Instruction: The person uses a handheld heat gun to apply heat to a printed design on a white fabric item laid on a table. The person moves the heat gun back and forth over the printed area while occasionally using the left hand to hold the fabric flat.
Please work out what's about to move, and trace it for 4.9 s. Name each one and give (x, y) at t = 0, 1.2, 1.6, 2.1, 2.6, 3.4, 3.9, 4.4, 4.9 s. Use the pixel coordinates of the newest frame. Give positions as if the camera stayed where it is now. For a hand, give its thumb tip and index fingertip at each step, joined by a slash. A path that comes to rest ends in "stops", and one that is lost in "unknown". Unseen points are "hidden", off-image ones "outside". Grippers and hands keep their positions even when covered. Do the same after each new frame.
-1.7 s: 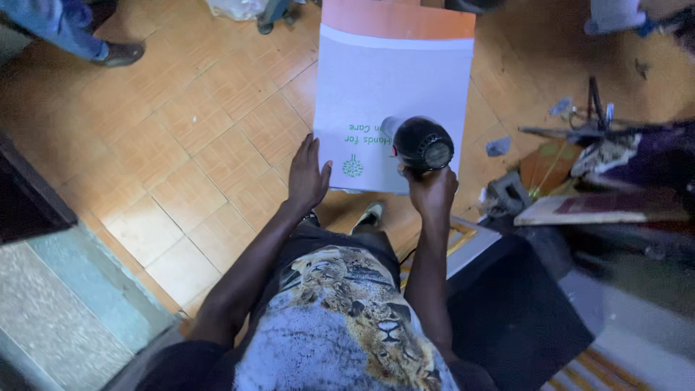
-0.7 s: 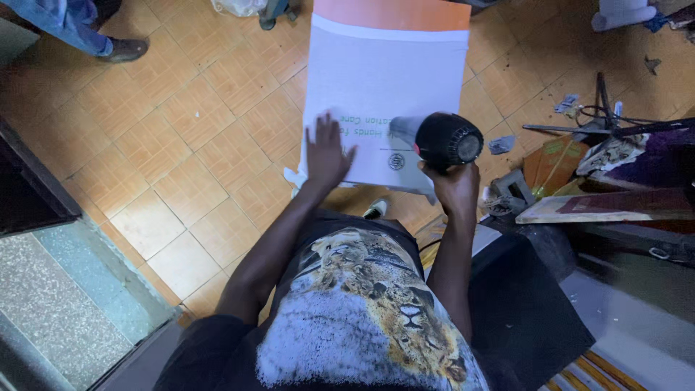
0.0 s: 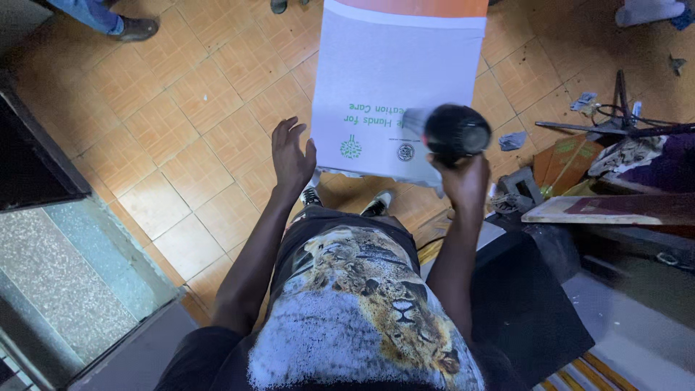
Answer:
black hair-dryer-style heat gun: (452, 133) (352, 137) (399, 131) (322, 130) (366, 113) (389, 141) (339, 158) (352, 139) (427, 134)
left hand: (311, 142)/(304, 126) (380, 166)/(377, 163) (415, 165)/(412, 164) (352, 157)/(351, 158) (388, 143)/(386, 146) (407, 173)/(405, 173) (370, 184)/(366, 182) (384, 163)/(377, 172) (406, 184)/(404, 177)
right hand: (427, 159)/(451, 151) (394, 134)/(422, 115) (402, 133)/(429, 115) (367, 133)/(405, 107) (379, 141)/(425, 112) (398, 154)/(445, 127) (367, 162)/(412, 127) (400, 145)/(385, 164) (398, 159)/(406, 147)

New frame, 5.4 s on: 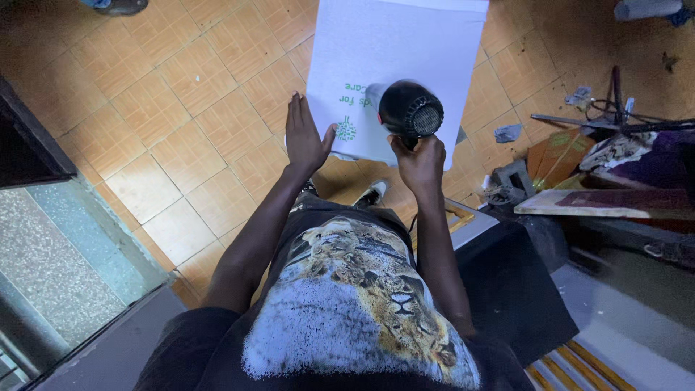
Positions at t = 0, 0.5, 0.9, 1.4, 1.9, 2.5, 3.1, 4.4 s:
black hair-dryer-style heat gun: (408, 111) (426, 101) (378, 124) (404, 130) (417, 134) (434, 155) (484, 144) (426, 95)
white shirt with green print on a platen: (393, 80) (393, 80) (391, 74) (350, 65) (224, 8) (224, 8) hidden hidden
white shirt with green print on a platen: hidden hidden hidden hidden outside outside outside (387, 69)
left hand: (335, 124)/(306, 97) (327, 129)/(309, 102) (371, 131)/(365, 86) (383, 136)/(390, 95) (376, 124)/(385, 123) (395, 122)/(406, 129) (407, 156)/(403, 141) (331, 137)/(327, 92)
right hand: (393, 142)/(400, 144) (406, 132)/(418, 133) (378, 147)/(383, 148) (386, 152)/(398, 157) (395, 155)/(406, 157) (416, 162)/(432, 166) (459, 160)/(479, 167) (411, 129)/(428, 132)

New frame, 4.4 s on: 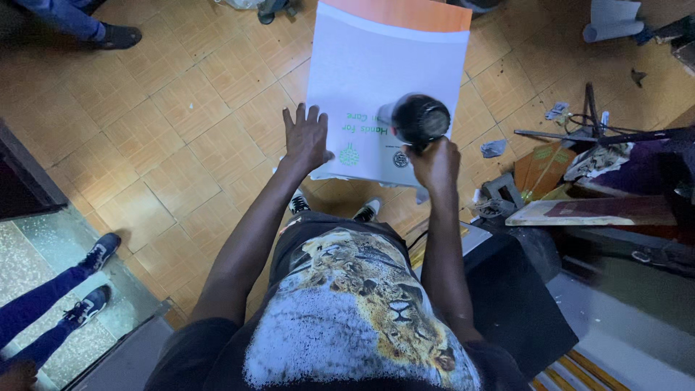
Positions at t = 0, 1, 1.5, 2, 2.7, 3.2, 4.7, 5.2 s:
black hair-dryer-style heat gun: (418, 119) (398, 131) (393, 117) (453, 124) (374, 119) (382, 152) (446, 153) (421, 158)
left hand: (329, 161)/(323, 119) (314, 137)/(325, 113) (315, 137)/(325, 118) (315, 136)/(325, 118) (309, 136)/(317, 107) (313, 142)/(315, 111) (322, 142)/(324, 119) (330, 140)/(324, 120)
right hand: (406, 152)/(422, 153) (394, 159)/(408, 160) (389, 147)/(401, 143) (438, 154)/(451, 152) (375, 146)/(387, 145) (386, 180)/(401, 177) (436, 181)/(454, 185) (420, 185)/(435, 185)

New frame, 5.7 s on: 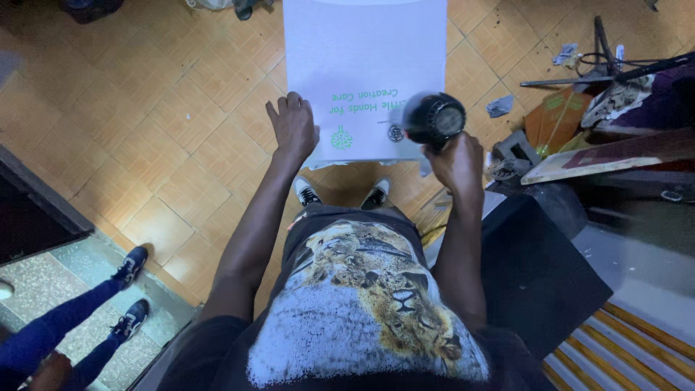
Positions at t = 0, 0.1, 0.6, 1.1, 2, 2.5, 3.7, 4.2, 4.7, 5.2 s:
black hair-dryer-style heat gun: (432, 118) (444, 117) (432, 121) (402, 125) (417, 99) (375, 90) (430, 96) (374, 120) (363, 127) (357, 137)
left hand: (317, 130)/(305, 110) (317, 130)/(305, 110) (318, 128)/(306, 110) (315, 128)/(307, 112) (310, 133)/(292, 92) (311, 132)/(296, 101) (311, 136)/(304, 124) (309, 136)/(305, 124) (301, 135)/(298, 120) (299, 135)/(298, 116)
right hand: (426, 150)/(443, 147) (438, 148)/(455, 144) (426, 152)/(444, 151) (405, 151)/(421, 147) (409, 132)/(426, 127) (382, 121)/(392, 114) (424, 129)/(439, 125) (379, 149)/(393, 142) (375, 155)/(388, 149) (370, 158)/(384, 150)

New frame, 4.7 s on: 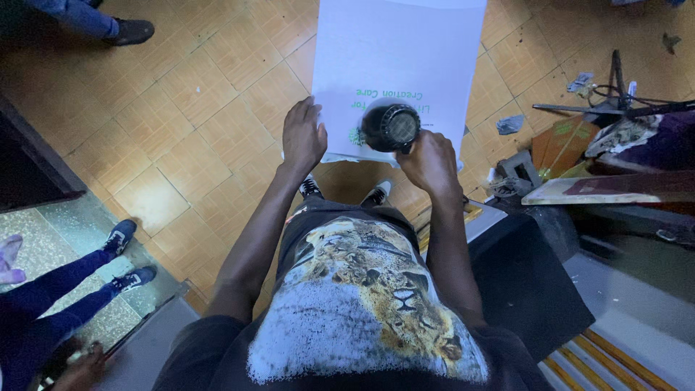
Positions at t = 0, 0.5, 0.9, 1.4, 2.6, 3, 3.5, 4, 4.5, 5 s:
black hair-dryer-style heat gun: (389, 127) (381, 137) (380, 145) (415, 125) (405, 152) (390, 142) (386, 118) (407, 109) (423, 119) (435, 125)
white shirt with green print on a platen: (395, 80) (395, 80) (395, 80) (395, 80) (395, 80) (390, 77) (357, 64) (370, 57) (391, 61) (388, 62)
left hand: (321, 126)/(320, 110) (319, 125)/(320, 106) (319, 123)/(315, 100) (358, 149)/(346, 118) (313, 125)/(303, 113) (285, 112)/(305, 109) (305, 101)/(303, 85) (344, 113)/(338, 91) (351, 116)/(345, 92) (352, 118)/(346, 92)
right hand: (397, 157)/(410, 153) (391, 159)/(406, 153) (394, 166)/(405, 160) (416, 157)/(431, 155) (410, 176)/(421, 169) (389, 166)/(402, 166) (375, 143)/(392, 141) (398, 140)/(411, 138) (410, 145)/(425, 144) (424, 150)/(438, 148)

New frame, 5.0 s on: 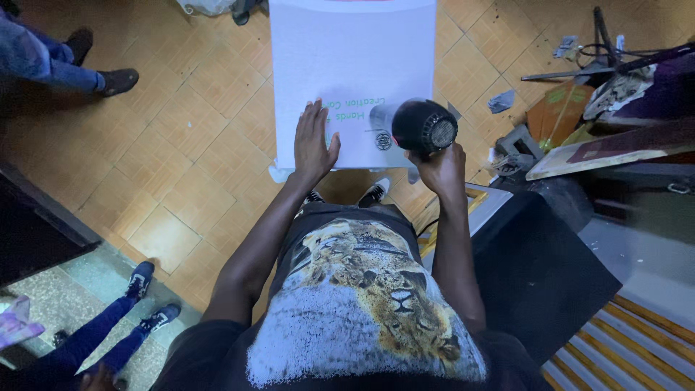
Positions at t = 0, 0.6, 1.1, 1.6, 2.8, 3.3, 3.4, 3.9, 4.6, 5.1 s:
black hair-dryer-style heat gun: (419, 126) (402, 126) (387, 137) (404, 141) (452, 111) (426, 113) (418, 113) (369, 115) (377, 90) (422, 91)
white shirt with green print on a platen: (353, 87) (245, 82) (108, 23) (108, 23) hidden hidden hidden hidden hidden hidden
white shirt with green print on a platen: hidden hidden (687, 34) (687, 34) (382, 81) (365, 81) stops
left hand: (338, 132)/(327, 109) (360, 139)/(360, 133) (341, 118)/(361, 120) (352, 121)/(367, 118) (327, 141)/(324, 119) (332, 138)/(323, 111) (328, 137)/(320, 110) (316, 139)/(309, 106) (315, 131)/(304, 119) (310, 130)/(300, 119)
right hand: (413, 152)/(426, 147) (384, 159)/(400, 140) (380, 159)/(392, 146) (396, 154)/(409, 147) (442, 142)/(460, 141) (417, 142)/(436, 141) (410, 142)/(429, 141) (374, 144)/(386, 140) (379, 125)/(391, 120) (421, 127)/(432, 123)

